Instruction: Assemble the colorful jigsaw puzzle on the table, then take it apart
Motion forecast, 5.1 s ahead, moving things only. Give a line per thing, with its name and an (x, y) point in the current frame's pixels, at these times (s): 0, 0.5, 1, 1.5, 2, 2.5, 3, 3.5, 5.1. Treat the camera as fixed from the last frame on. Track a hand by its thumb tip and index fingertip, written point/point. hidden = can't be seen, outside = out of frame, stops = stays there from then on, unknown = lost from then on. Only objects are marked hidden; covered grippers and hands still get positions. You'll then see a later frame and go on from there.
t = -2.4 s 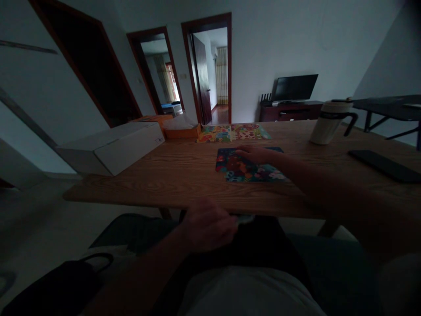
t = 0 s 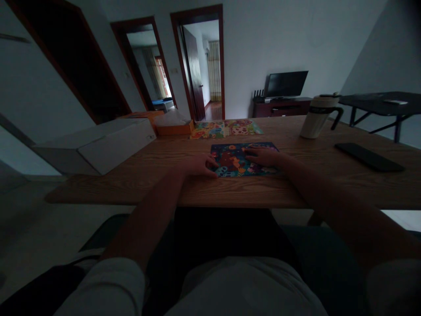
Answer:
navy and red jigsaw piece: hidden hidden (215, 150) (214, 151) (212, 152) (212, 153) (213, 152) (215, 152) (215, 142)
pink flower jigsaw piece: (266, 150) (266, 150) (266, 150) (266, 150) (266, 150) (268, 149) (269, 147) (267, 145) (261, 142)
left hand: (217, 178)/(219, 169) (217, 178)/(217, 173) (209, 141)/(209, 141) (212, 139)/(210, 140) (213, 143)/(212, 144) (217, 150)/(216, 151) (219, 147)/(218, 147) (221, 147)/(223, 148) (220, 148)/(219, 144)
right hand: (244, 158)/(242, 151) (252, 150)/(251, 146) (279, 136)/(277, 137) (276, 138)/(275, 139) (272, 142)/(270, 143) (269, 145)/(268, 146) (267, 141)/(267, 144) (267, 133)/(263, 141) (262, 140)/(257, 138)

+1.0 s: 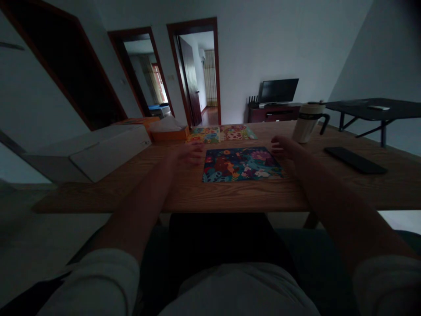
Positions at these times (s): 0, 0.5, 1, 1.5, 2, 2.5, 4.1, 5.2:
dark blue animal jigsaw puzzle: (241, 164) (241, 164) (241, 164) (240, 167) (240, 168) (240, 169) (236, 172) (236, 172)
navy and red jigsaw piece: (210, 156) (209, 157) (207, 158) (207, 159) (209, 158) (210, 158) (210, 148) (198, 155)
pink flower jigsaw piece: (261, 155) (261, 155) (261, 155) (262, 154) (262, 152) (261, 150) (254, 148) hidden
left hand: (205, 147)/(204, 147) (208, 145)/(206, 146) (209, 149)/(207, 150) (212, 156)/(211, 157) (215, 153)/(213, 153) (216, 153)/(218, 154) (215, 154)/(214, 150) unknown
right hand: (272, 142)/(271, 142) (269, 143)/(268, 145) (265, 147)/(264, 148) (262, 150)/(262, 151) (261, 147)/(260, 149) (260, 139)/(257, 146) (255, 145)/(250, 144) (259, 146)/(261, 140)

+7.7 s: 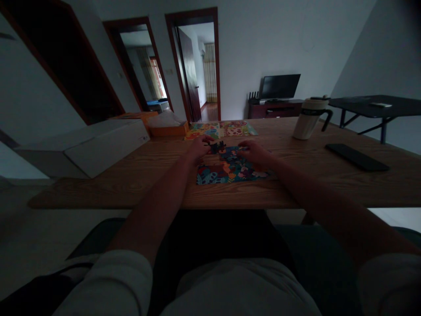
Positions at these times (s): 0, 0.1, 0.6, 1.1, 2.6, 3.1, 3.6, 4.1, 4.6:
dark blue jigsaw piece: (216, 147) (221, 148) (224, 151) (230, 153) (231, 150) (239, 146) (257, 141) hidden hidden
left hand: (210, 149)/(213, 141) (216, 150)/(219, 143) (224, 152)/(228, 146) (225, 153)/(228, 146) (229, 156)/(230, 150) (228, 156)/(229, 154) (203, 153)/(205, 152) (219, 160)/(227, 157) (218, 161)/(224, 159)
right hand: (236, 154)/(238, 147) (233, 155)/(234, 147) (227, 158)/(223, 158) (231, 160)/(223, 155) (235, 153)/(234, 150) (236, 150)/(238, 147) (253, 144)/(253, 139) (227, 165)/(221, 161) (243, 162)/(236, 154)

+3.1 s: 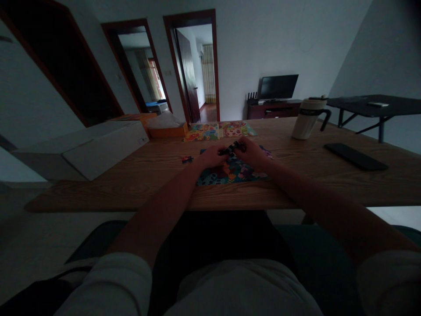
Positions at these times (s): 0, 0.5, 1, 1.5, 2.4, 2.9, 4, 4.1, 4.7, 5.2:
dark blue jigsaw piece: (238, 147) (256, 141) hidden hidden hidden hidden hidden hidden hidden hidden
dark blue jigsaw piece: hidden hidden hidden (243, 155) (248, 153) (247, 153) (244, 149) (244, 147) (242, 145) (249, 137)
left hand: (227, 157)/(228, 155) (203, 153)/(205, 153) (219, 160)/(227, 158) (218, 161)/(224, 159) stops
right hand: (235, 150)/(237, 148) (252, 145)/(252, 140) (227, 166)/(221, 162) (242, 163)/(236, 154) (244, 161)/(243, 157) (243, 162)/(245, 156) (244, 157)/(241, 148) (244, 155)/(240, 145) (243, 150)/(240, 147) (252, 139)/(247, 135)

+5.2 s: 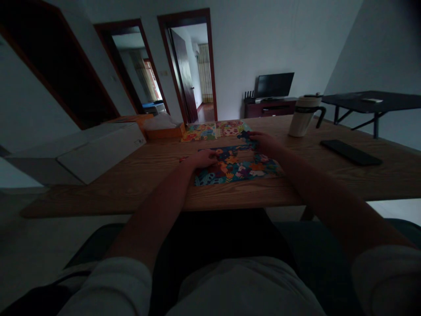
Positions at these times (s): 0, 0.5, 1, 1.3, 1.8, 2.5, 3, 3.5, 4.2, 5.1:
dark blue jigsaw piece: (246, 136) (253, 142) (250, 147) hidden hidden hidden hidden hidden hidden hidden
teal green jigsaw corner section: hidden hidden hidden (269, 167) (274, 166) (273, 162) (269, 163) (266, 162) hidden (253, 131)
left hand: (217, 161)/(221, 159) (216, 161)/(220, 159) (219, 163)/(220, 157) (225, 173)/(223, 158) stops
right hand: (249, 138)/(244, 134) (251, 137)/(247, 131) (255, 146)/(253, 141) (272, 141)/(271, 143) (286, 151)/(285, 150) (277, 153)/(274, 152) (272, 159)/(268, 158) (260, 164)/(260, 155) unknown

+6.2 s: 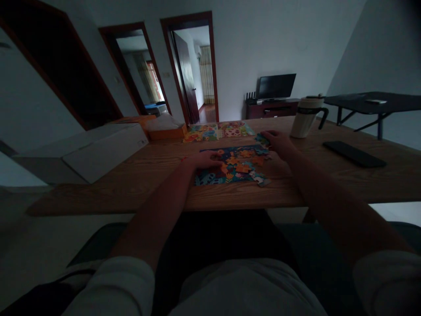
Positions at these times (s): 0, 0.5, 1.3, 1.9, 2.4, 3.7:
left hand: (222, 164)/(223, 160) (221, 163)/(221, 156) (202, 148)/(202, 147) (201, 144)/(202, 143) (211, 148)/(211, 143) (210, 145)/(209, 140)
right hand: (262, 134)/(260, 137) (263, 136)/(265, 134) (264, 142)/(264, 143) (257, 141)/(259, 142) unknown

